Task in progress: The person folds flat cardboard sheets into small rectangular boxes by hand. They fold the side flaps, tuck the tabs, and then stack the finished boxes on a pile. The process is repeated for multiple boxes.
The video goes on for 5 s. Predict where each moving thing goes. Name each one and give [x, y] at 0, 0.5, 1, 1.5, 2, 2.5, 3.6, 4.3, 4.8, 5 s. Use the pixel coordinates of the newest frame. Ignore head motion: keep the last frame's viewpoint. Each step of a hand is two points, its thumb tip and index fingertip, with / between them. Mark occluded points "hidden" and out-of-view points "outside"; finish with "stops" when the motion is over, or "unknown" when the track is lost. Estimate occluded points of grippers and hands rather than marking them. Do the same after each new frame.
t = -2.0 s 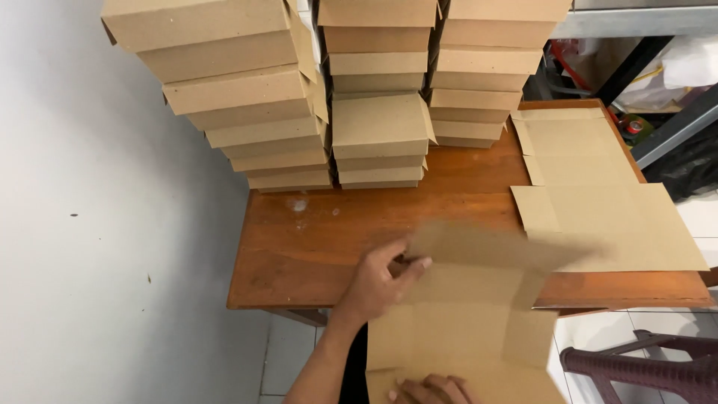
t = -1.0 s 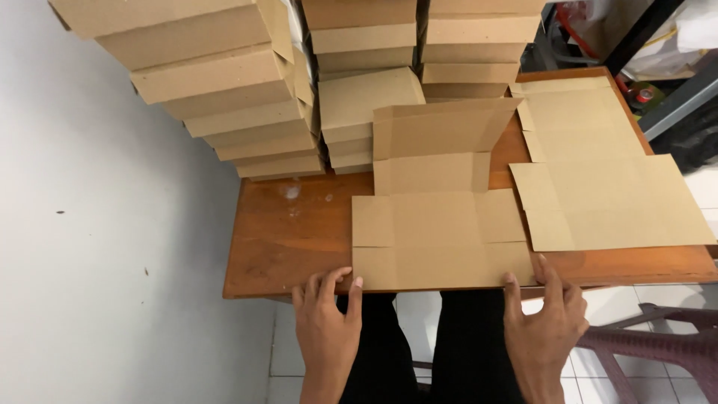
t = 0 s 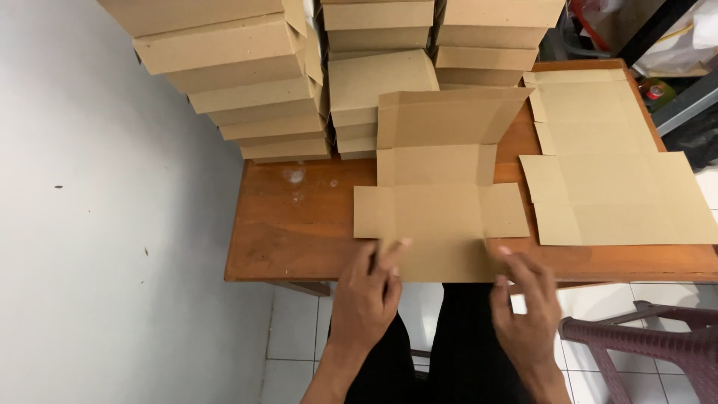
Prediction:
brown cardboard box blank: [438, 193] [435, 195] [422, 195] [426, 201] [425, 222] [426, 238] [419, 270] [424, 278] [426, 294] [427, 293]
left hand: [387, 268]/[404, 238] [370, 252]/[352, 223] [413, 259]/[416, 239] [380, 241]/[387, 221] [377, 237]/[360, 232] [386, 244]/[389, 226] [379, 228]/[357, 200] [381, 228]/[373, 216] [383, 227]/[358, 207] [383, 223]/[372, 199]
right hand: [504, 275]/[505, 253] [502, 243]/[519, 222] [438, 251]/[424, 232] [491, 237]/[477, 214] [475, 232]/[484, 237] [461, 239]/[458, 221] [462, 223]/[465, 208] [470, 232]/[463, 213] [463, 226]/[471, 228] [465, 224]/[463, 196]

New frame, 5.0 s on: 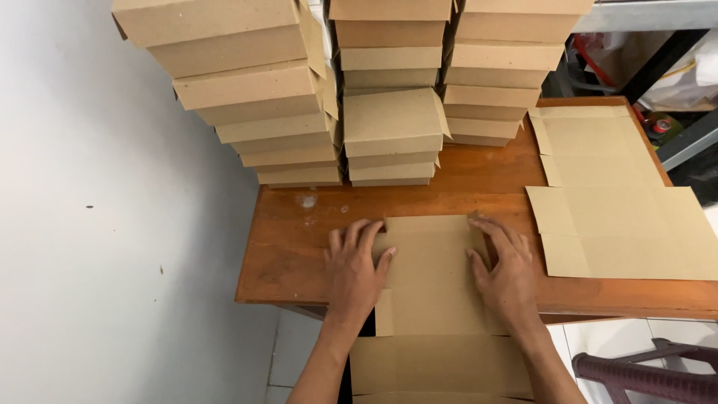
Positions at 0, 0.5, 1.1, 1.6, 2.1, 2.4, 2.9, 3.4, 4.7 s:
brown cardboard box blank: [433, 320] [430, 313] [429, 313] [422, 315] [419, 317] [417, 319] [417, 310] [418, 300] [425, 300]
left hand: [391, 249]/[381, 225] [390, 242]/[403, 216] [384, 234]/[378, 199] [378, 234]/[386, 217] [373, 234]/[387, 237] [379, 251]/[385, 243] [385, 247]/[354, 246] [392, 266]/[388, 240] [389, 293]/[366, 270]
right hand: [471, 251]/[469, 224] [479, 252]/[468, 232] [462, 239]/[470, 199] [472, 234]/[467, 225] [473, 239]/[457, 242] [454, 259]/[455, 252] [434, 263]/[434, 237] [443, 256]/[472, 220] [459, 314]/[513, 275]

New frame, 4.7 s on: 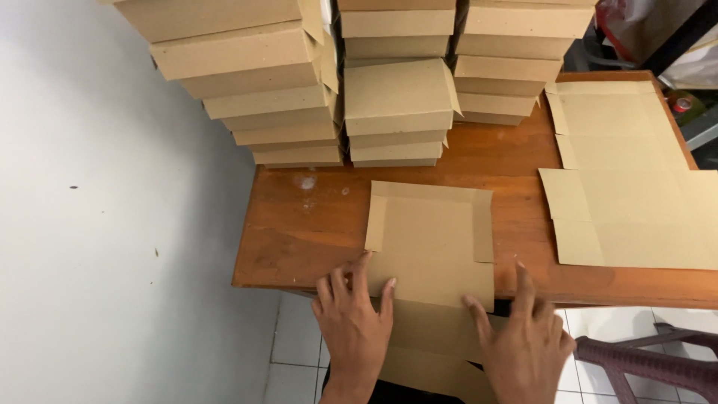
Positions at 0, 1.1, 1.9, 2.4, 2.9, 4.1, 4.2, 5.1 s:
brown cardboard box blank: [429, 287] [435, 289] [458, 294] [462, 316] [493, 280] [443, 230] [444, 230] [435, 234]
left hand: [391, 280]/[367, 255] [376, 282]/[379, 260] [361, 295]/[337, 265] [390, 354]/[407, 320] [366, 350]/[405, 307] [444, 293]/[430, 249] [443, 291]/[430, 251] [358, 320]/[335, 298]
right hand: [465, 302]/[523, 263] [496, 288]/[502, 268] [530, 323]/[535, 318] [537, 363]/[531, 324] [585, 346]/[591, 309] [453, 277]/[455, 252] [454, 277]/[461, 248] [531, 311]/[558, 287]

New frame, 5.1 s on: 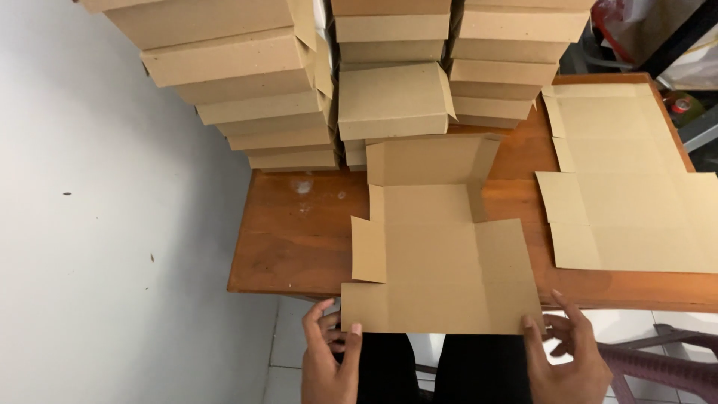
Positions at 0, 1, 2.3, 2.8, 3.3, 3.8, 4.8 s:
left hand: [355, 325]/[332, 302] [422, 338]/[413, 313] [391, 294]/[401, 267] [349, 310]/[332, 276] [413, 327]/[413, 305] [371, 294]/[354, 261] [385, 332]/[350, 268]
right hand: [530, 317]/[558, 292] [468, 332]/[459, 309] [427, 305]/[426, 268] [526, 311]/[553, 287] [427, 333]/[431, 309] [498, 298]/[501, 278] [497, 296]/[501, 271]

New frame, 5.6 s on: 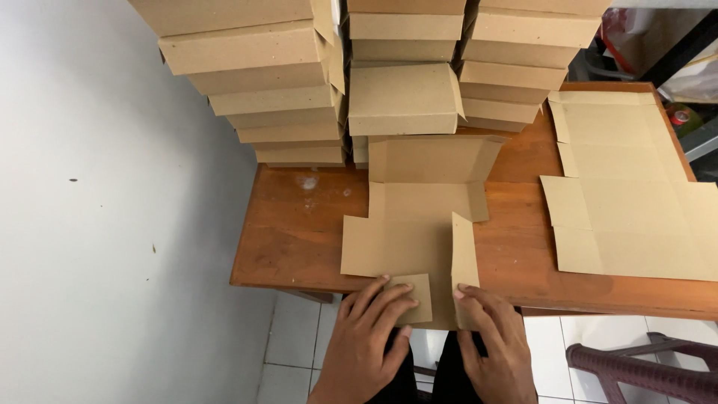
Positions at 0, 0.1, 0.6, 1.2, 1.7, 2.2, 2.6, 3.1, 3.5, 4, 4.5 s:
brown cardboard box blank: [422, 231] [422, 230] [430, 231] [433, 235] [433, 217] [433, 214] [434, 215] [431, 216] [425, 222] [418, 229] [421, 235]
left hand: [407, 329]/[415, 306] [417, 324]/[413, 303] [422, 324]/[407, 293] [407, 319]/[409, 292] [398, 268]/[393, 274] [403, 248]/[394, 221] [412, 262]/[405, 248] [420, 266]/[399, 233] [407, 290]/[401, 288] [369, 308]/[367, 292] [353, 284]/[348, 258]
right hand: [464, 317]/[457, 294] [480, 311]/[469, 291] [470, 321]/[457, 278] [448, 337]/[462, 288] [477, 278]/[487, 253] [476, 263]/[476, 232] [460, 275]/[443, 255] [432, 304]/[431, 264] [477, 299]/[466, 278] [491, 325]/[486, 303] [521, 305]/[557, 276]

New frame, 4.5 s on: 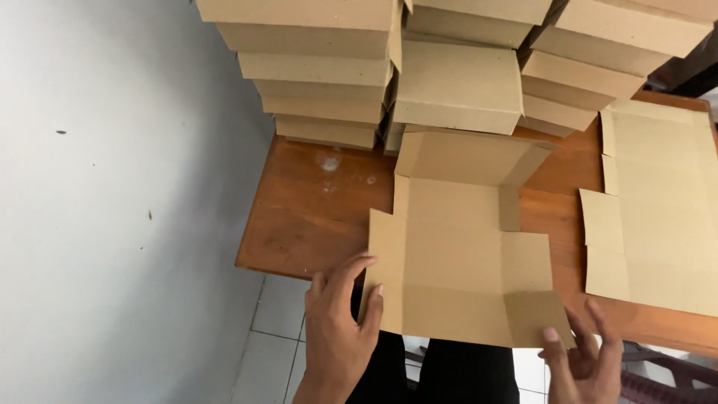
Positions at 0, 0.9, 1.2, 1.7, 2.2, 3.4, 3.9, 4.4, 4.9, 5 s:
brown cardboard box blank: [454, 245] [460, 238] [466, 233] [464, 226] [461, 213] [463, 233] [469, 247] [477, 252] [487, 237] [491, 238]
left hand: [377, 291]/[374, 262] [389, 263]/[387, 246] [446, 318]/[414, 257] [430, 260]/[395, 210] [441, 228]/[409, 200] [411, 277]/[418, 216] [415, 297]/[413, 225] [420, 284]/[412, 233] [451, 229]/[426, 173] [451, 231]/[422, 167]
right hand: [550, 332]/[591, 305] [558, 321]/[572, 286] [564, 314]/[555, 284] [551, 259]/[563, 238] [520, 268]/[532, 247] [524, 292]/[525, 226] [524, 330]/[527, 261] [530, 305]/[540, 247] [539, 238]/[571, 191] [538, 242]/[572, 194]

